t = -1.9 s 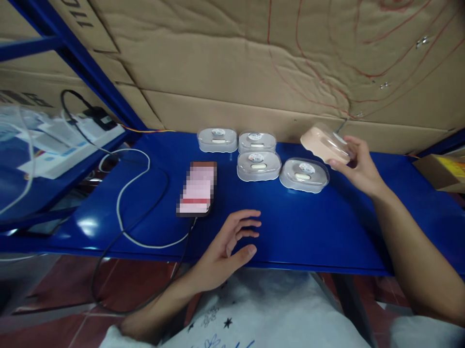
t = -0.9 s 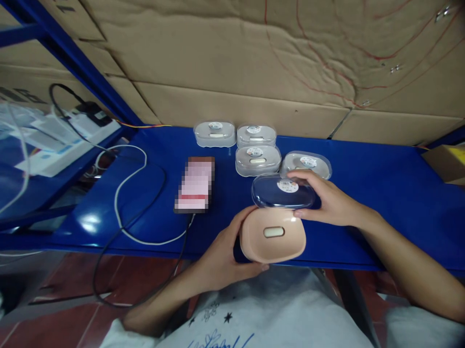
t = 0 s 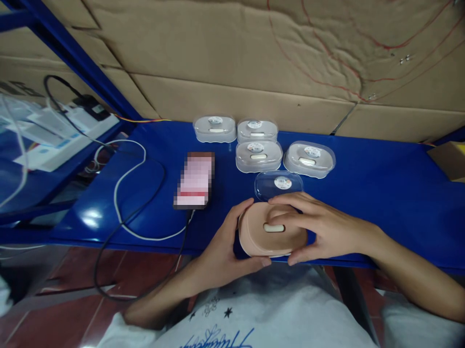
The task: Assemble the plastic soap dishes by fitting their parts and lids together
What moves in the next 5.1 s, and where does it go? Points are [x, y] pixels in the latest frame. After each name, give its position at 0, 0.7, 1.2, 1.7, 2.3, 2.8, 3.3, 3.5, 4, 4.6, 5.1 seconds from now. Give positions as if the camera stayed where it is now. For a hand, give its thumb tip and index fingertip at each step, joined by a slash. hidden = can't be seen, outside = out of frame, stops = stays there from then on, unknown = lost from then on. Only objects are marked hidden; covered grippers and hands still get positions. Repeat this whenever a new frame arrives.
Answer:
peach slotted soap dish insert: [273, 230] [277, 231] [286, 218] [281, 220] [310, 207] [271, 219] [264, 224] [264, 227] [265, 232] [260, 226] [260, 234]
cream soap dish base: [270, 233] [275, 234] [269, 257] [253, 284] [245, 206] [254, 218] hidden hidden hidden hidden hidden
left hand: [269, 263]/[252, 201] [269, 267]/[251, 203] [254, 284]/[260, 227] [231, 336]/[237, 235] [235, 229]/[217, 187] [235, 220]/[237, 193] [242, 229]/[241, 200] [239, 231]/[241, 202] [232, 221]/[244, 199] [223, 214]/[250, 212] [228, 213]/[254, 214]
right hand: [290, 264]/[268, 226] [293, 258]/[272, 226] [293, 246]/[276, 213] [286, 248]/[271, 212] [320, 231]/[301, 205] [283, 242]/[267, 213] [281, 241]/[261, 220] [283, 241]/[261, 221] [281, 248]/[264, 219] [282, 254]/[269, 191] [285, 211]/[279, 180]

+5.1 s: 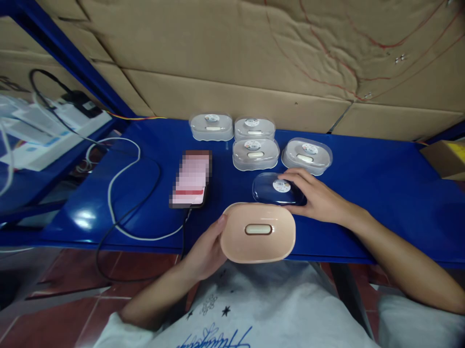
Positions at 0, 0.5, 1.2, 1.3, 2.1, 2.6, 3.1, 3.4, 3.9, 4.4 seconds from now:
peach slotted soap dish insert: [258, 232] [258, 224] [256, 221] [256, 220] [254, 220] [252, 222] [252, 223] [250, 224] [253, 229] [254, 223]
clear lid with sticker: [278, 189] [262, 220] [260, 221] [261, 220] [259, 221] [259, 225] [261, 229] [258, 231] [260, 233] [253, 217]
left hand: [225, 211]/[252, 212] [225, 209]/[252, 210] [226, 207]/[253, 204] [227, 206]/[253, 203] [225, 203]/[254, 201] [224, 213]/[255, 203] [238, 244]/[257, 212] [256, 261]/[261, 210] [246, 255]/[258, 214] [226, 207]/[249, 200]
right hand: [282, 209]/[276, 178] [276, 253]/[263, 202] [274, 248]/[261, 207] [274, 246]/[261, 209] [273, 246]/[259, 212] [272, 243]/[262, 214] [274, 240]/[264, 227] [271, 246]/[258, 230] [270, 259]/[255, 227] [274, 236]/[258, 236]

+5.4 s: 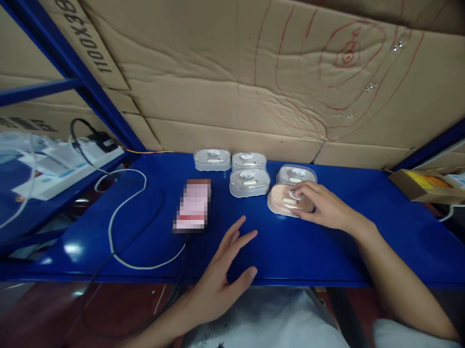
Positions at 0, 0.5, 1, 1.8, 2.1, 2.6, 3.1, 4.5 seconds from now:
peach slotted soap dish insert: [290, 201] [294, 183] stops
clear lid with sticker: [291, 196] [295, 179] stops
grey slotted soap dish insert: [249, 184] [249, 184] [256, 195] [265, 245] [264, 246] [269, 249] [259, 246] [266, 205]
clear lid with sticker: [249, 179] [249, 179] [256, 189] [265, 236] [271, 210] [262, 201] [254, 184] [254, 184]
grey soap dish with clear lid: [296, 176] [300, 165] stops
left hand: [251, 268]/[256, 234] [252, 267]/[259, 238] [252, 268]/[257, 237] [255, 268]/[239, 221] [251, 269]/[245, 226] [258, 281]/[259, 237] [255, 273]/[248, 229] [257, 286]/[256, 241]
right hand: [293, 211]/[293, 198] [279, 198]/[273, 177] [263, 216]/[258, 194] [277, 251]/[259, 225] [276, 224]/[266, 204] [272, 214]/[263, 198] [268, 265]/[257, 250] [273, 289]/[250, 237]

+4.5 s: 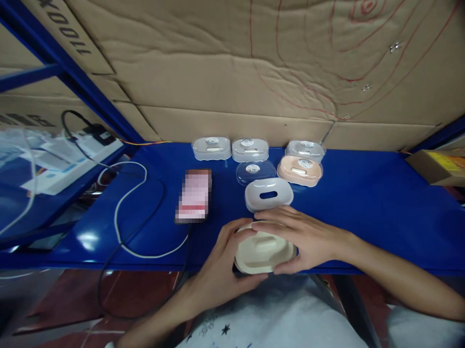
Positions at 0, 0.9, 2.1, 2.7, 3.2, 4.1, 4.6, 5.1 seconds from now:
grey slotted soap dish insert: [269, 194] [268, 195] [251, 223] [250, 224] [250, 224] [253, 225] [252, 227] [252, 229]
clear lid with sticker: [256, 173] [256, 173] [256, 173] [256, 173] [263, 189] [256, 218] [258, 224] [260, 232]
cream soap dish base: [264, 251] [257, 241] [249, 230] hidden hidden hidden hidden hidden
left hand: [260, 273]/[258, 231] [247, 244]/[258, 229] [224, 228]/[243, 215] [226, 225]/[239, 212] [229, 226]/[239, 209] [225, 221]/[247, 217] [228, 229]/[245, 217] [243, 254]/[246, 220]
right hand: [276, 278]/[252, 227] [279, 218]/[264, 204] [266, 248]/[253, 237] [273, 221]/[258, 199] [269, 205]/[263, 184] [262, 248]/[257, 201] [263, 255]/[259, 208] [261, 259]/[250, 227]

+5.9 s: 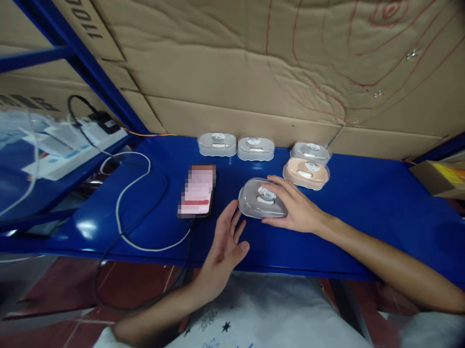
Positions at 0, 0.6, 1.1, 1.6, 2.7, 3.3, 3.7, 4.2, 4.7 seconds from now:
peach slotted soap dish insert: [306, 174] [306, 174] [287, 210] [281, 233] [278, 229] [291, 194] [292, 194] [292, 194] [294, 198]
clear lid with sticker: [307, 169] [307, 169] [287, 206] [284, 210] [295, 171] stops
cream soap dish base: hidden hidden hidden hidden [276, 236] [278, 235] [281, 233] [267, 232] [249, 217]
grey slotted soap dish insert: [263, 200] [253, 172] stops
clear lid with sticker: [264, 196] [252, 167] stops
left hand: [245, 237]/[235, 201] [246, 240]/[247, 209] [260, 256]/[249, 211] [265, 252]/[263, 215] [265, 255]/[264, 225] [264, 258]/[270, 255] [259, 259]/[268, 255] [247, 235]/[243, 204] [227, 213]/[233, 202]
right hand: [263, 221]/[259, 184] [273, 183]/[273, 154] [291, 229]/[277, 203] [289, 231]/[276, 200] [288, 257]/[273, 229] [292, 212]/[285, 196] [295, 260]/[274, 214] [284, 272]/[266, 219] [290, 223]/[275, 201]

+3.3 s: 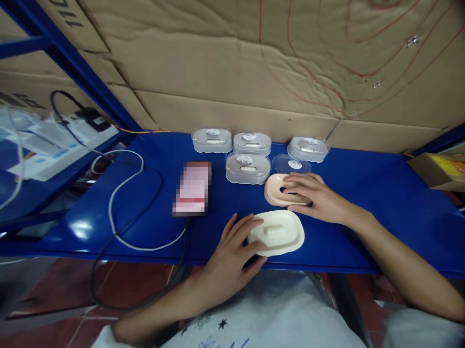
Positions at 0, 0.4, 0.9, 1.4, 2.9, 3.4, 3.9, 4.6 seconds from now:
peach slotted soap dish insert: [288, 190] [289, 191] [289, 191] [290, 194] [266, 226] [264, 230] stops
cream soap dish base: [275, 232] [277, 230] [264, 230] [245, 215] [252, 219] [261, 228] hidden hidden
left hand: [261, 255]/[267, 252] [256, 256]/[264, 252] [243, 233]/[239, 202] [222, 211]/[229, 200] [234, 217]/[245, 210] [236, 224]/[247, 212] [242, 232]/[250, 211] [248, 235]/[250, 212]
right hand: [289, 209]/[282, 193] [292, 256]/[270, 212] [281, 268]/[262, 216] [287, 219]/[272, 198] [274, 250]/[257, 245] [271, 268]/[255, 235] [274, 257]/[256, 220] [289, 195]/[286, 171]

